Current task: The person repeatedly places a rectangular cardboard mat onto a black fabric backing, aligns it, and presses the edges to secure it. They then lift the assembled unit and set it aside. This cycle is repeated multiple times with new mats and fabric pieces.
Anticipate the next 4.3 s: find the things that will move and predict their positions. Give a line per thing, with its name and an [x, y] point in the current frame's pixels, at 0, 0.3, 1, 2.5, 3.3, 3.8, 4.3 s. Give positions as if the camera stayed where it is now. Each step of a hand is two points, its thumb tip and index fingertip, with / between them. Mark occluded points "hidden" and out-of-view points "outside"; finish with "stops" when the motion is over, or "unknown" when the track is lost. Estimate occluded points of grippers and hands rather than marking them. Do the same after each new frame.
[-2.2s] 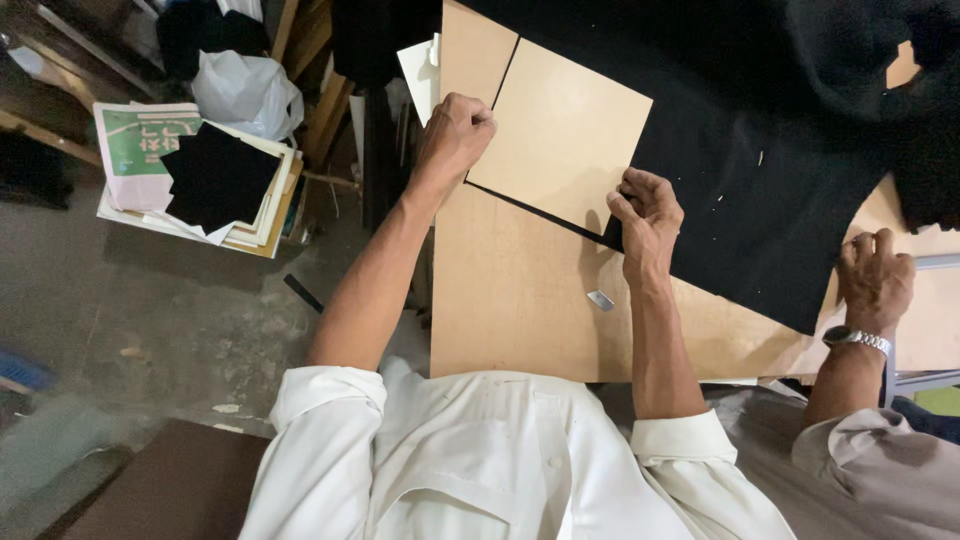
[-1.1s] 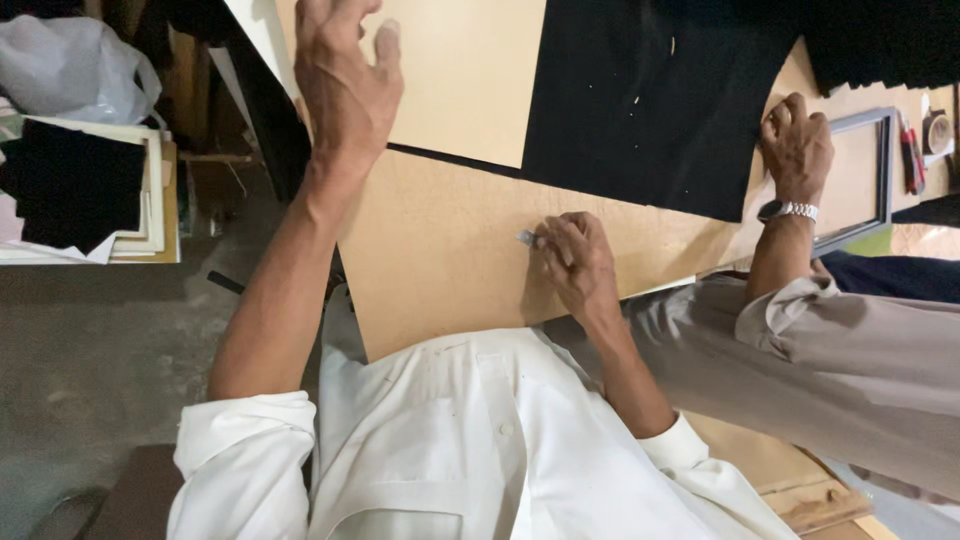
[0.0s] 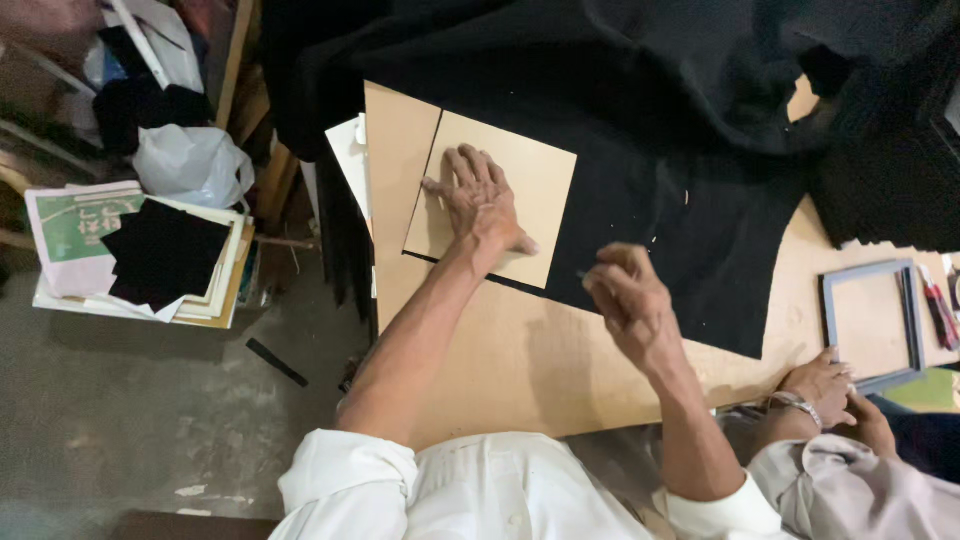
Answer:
small metal blade: [585, 276] [486, 119] [430, 103] [508, 136] [579, 118] [577, 159] [578, 166]
left hand: [530, 254]/[482, 156] [537, 261]/[477, 156] [526, 249]/[467, 143] [538, 244]/[465, 141] [536, 240]/[470, 147] [506, 288]/[543, 176] [500, 292]/[546, 179]
right hand: [594, 287]/[591, 281] [495, 129]/[486, 114] [446, 104]/[434, 96] [522, 135]/[517, 135] [587, 120]/[586, 129] [580, 163]/[580, 158] [580, 168]/[581, 165]

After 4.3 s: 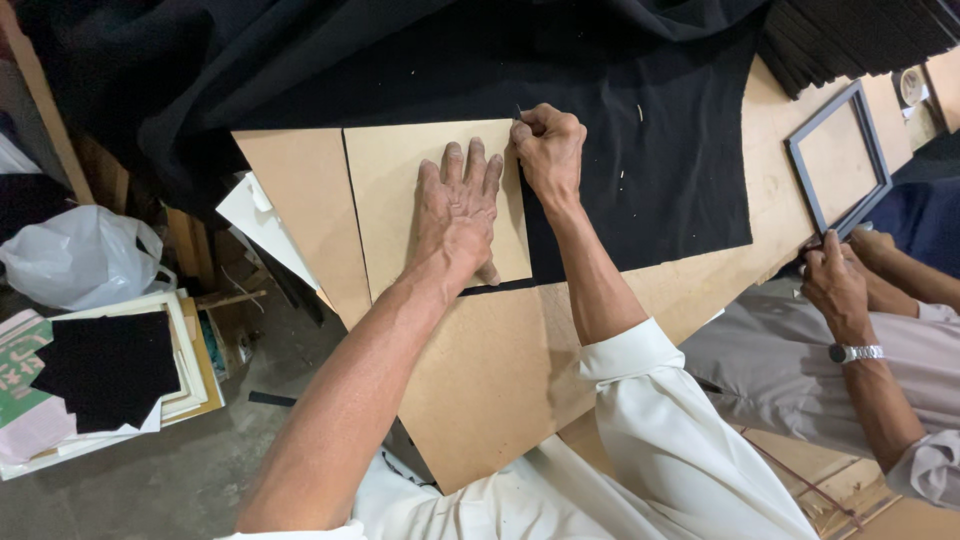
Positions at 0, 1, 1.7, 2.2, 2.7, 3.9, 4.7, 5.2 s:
tan square cardboard mat: [437, 206] [437, 206] [402, 206] [461, 227] [629, 152] [570, 214] [617, 182] [785, 275]
small metal blade: [518, 116] [542, 316] [554, 311] stops
black fabric square: hidden hidden hidden hidden [438, 209] outside hidden hidden
left hand: [489, 295]/[491, 153] [491, 296]/[495, 158] [373, 263]/[339, 240] [351, 257]/[346, 267] [399, 259]/[373, 266] outside outside [334, 83]/[277, 15]
right hand: [522, 120]/[520, 114] [547, 330]/[545, 325] [478, 289]/[497, 241] [534, 246]/[528, 220] [667, 213]/[663, 196] [609, 264]/[592, 225] [661, 250]/[651, 208] [783, 319]/[789, 288]

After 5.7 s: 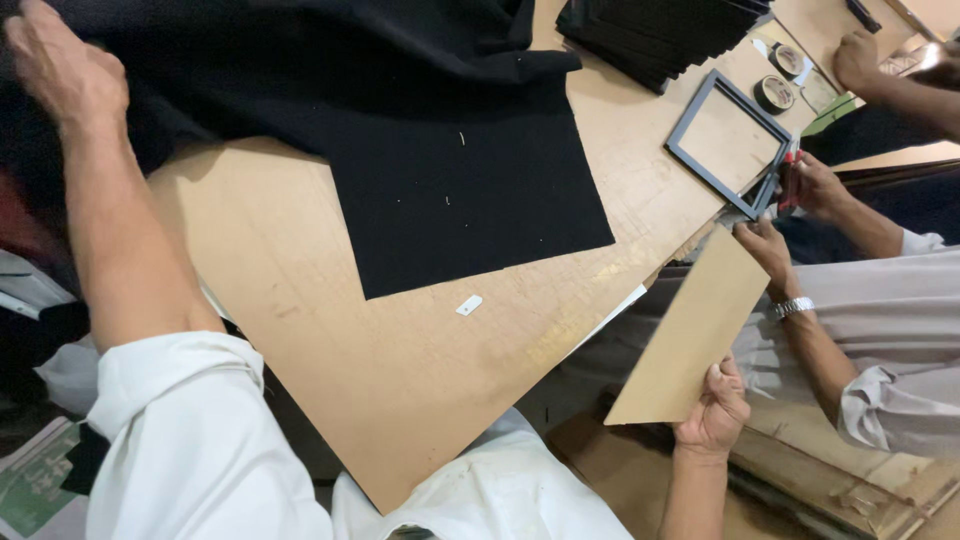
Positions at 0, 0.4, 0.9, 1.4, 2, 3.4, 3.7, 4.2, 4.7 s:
tan square cardboard mat: [690, 333] [616, 238] [578, 138] [548, 149] [549, 147] [434, 173] [420, 201] [412, 203] [410, 205]
large black fabric sheet: [330, 60] [365, 84] stops
left hand: [81, 35]/outside [376, 173]/[348, 128] [549, 173]/[533, 128] [233, 236]/[137, 254] [472, 218]/[437, 176] [291, 226]/[271, 213] [368, 229]/[354, 225] [350, 228]/[349, 223] [344, 231]/[350, 222]
right hand: [714, 369]/[714, 341] [661, 281]/[660, 262] [599, 191]/[594, 174] [581, 190]/[573, 175] [580, 190]/[573, 175] [505, 181]/[509, 167] [484, 219]/[497, 191] [477, 225]/[484, 196] [480, 225]/[483, 195]

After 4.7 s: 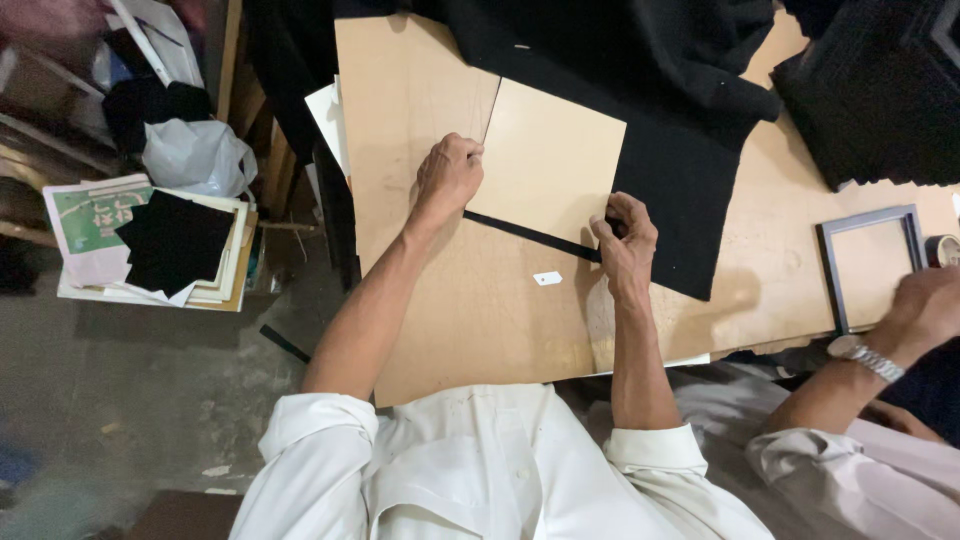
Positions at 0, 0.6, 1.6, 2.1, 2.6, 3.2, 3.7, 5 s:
small metal blade: [547, 278] [547, 278] [547, 278] [548, 286] [638, 250] [613, 250] [609, 250] [710, 255]
left hand: [474, 156]/[482, 150] [474, 154]/[483, 148] [465, 149]/[470, 139] [510, 171]/[512, 148] [506, 187]/[497, 145] [486, 168]/[497, 149] [477, 170]/[497, 151] [499, 175]/[497, 158]
right hand: [595, 219]/[613, 195] [595, 218]/[611, 195] [578, 282]/[572, 255] [563, 298]/[554, 282] [632, 261]/[640, 248] [612, 257]/[608, 253] [607, 257]/[606, 255] [704, 262]/[711, 257]

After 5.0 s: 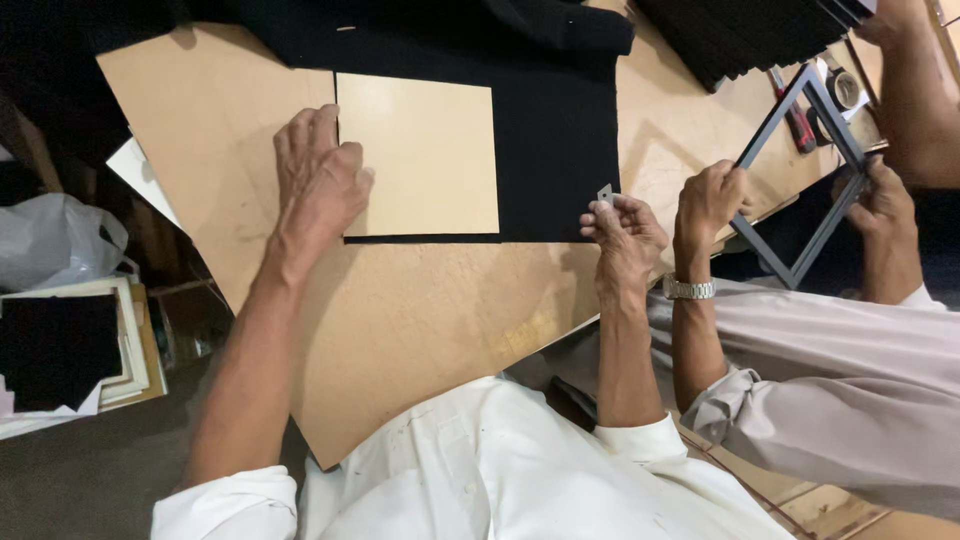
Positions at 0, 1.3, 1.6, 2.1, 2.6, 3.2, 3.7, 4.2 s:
small metal blade: [605, 195] [330, 68] [329, 68] [330, 76] [356, 84] [424, 87] [487, 92] [503, 93]
left hand: [366, 175]/[358, 157] [465, 188]/[383, 99] [464, 180]/[380, 96] [469, 190]/[388, 108] [467, 190]/[386, 111] [466, 186]/[376, 109] [468, 186]/[381, 111] [474, 190]/[456, 106]
right hand: [602, 202]/[608, 195] [348, 70]/[338, 64] [347, 69]/[335, 62] [346, 76]/[348, 74] [372, 84]/[379, 80] [444, 91]/[438, 86] [507, 90]/[513, 96] [506, 93]/[501, 91]

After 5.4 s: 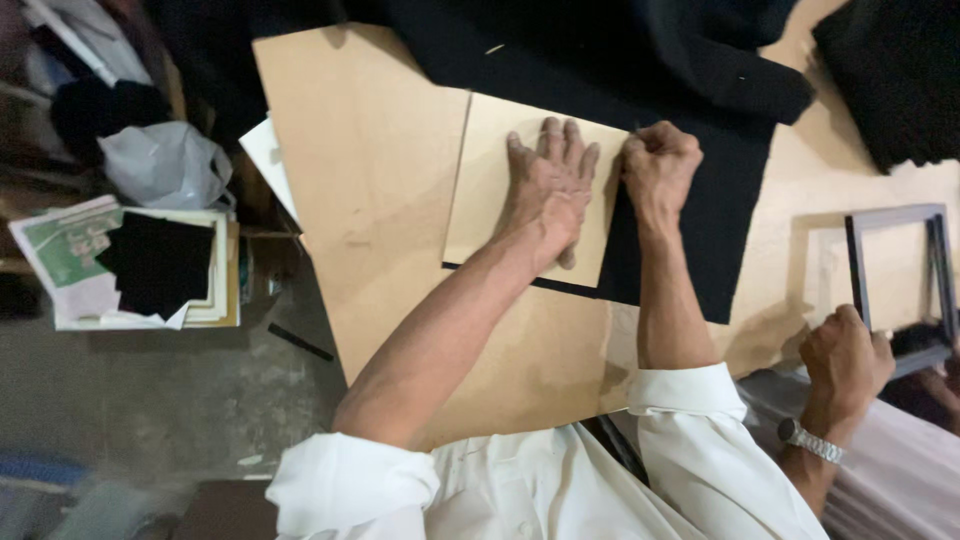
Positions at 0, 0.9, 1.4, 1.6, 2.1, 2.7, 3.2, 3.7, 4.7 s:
tan square cardboard mat: [534, 191] [534, 191] [534, 191] [534, 191] [534, 191] [534, 191] [528, 190] [603, 187] [698, 218]
small metal blade: [634, 132] [637, 137] [635, 135] [632, 138] [613, 220] [594, 327] [587, 338] stops
left hand: [561, 272]/[589, 139] [561, 277]/[603, 145] [568, 280]/[607, 134] [566, 277]/[606, 136] [567, 272]/[606, 135] [563, 264]/[595, 140] [484, 243]/[435, 199] [450, 233]/[418, 227] [427, 245]/[419, 211]
right hand: [635, 137]/[630, 135] [639, 143]/[636, 140] [638, 142]/[633, 141] [634, 147]/[632, 149] [616, 235]/[613, 236] [596, 340]/[596, 337] [574, 248]/[601, 223] [654, 249]/[659, 223] [712, 273]/[712, 247]

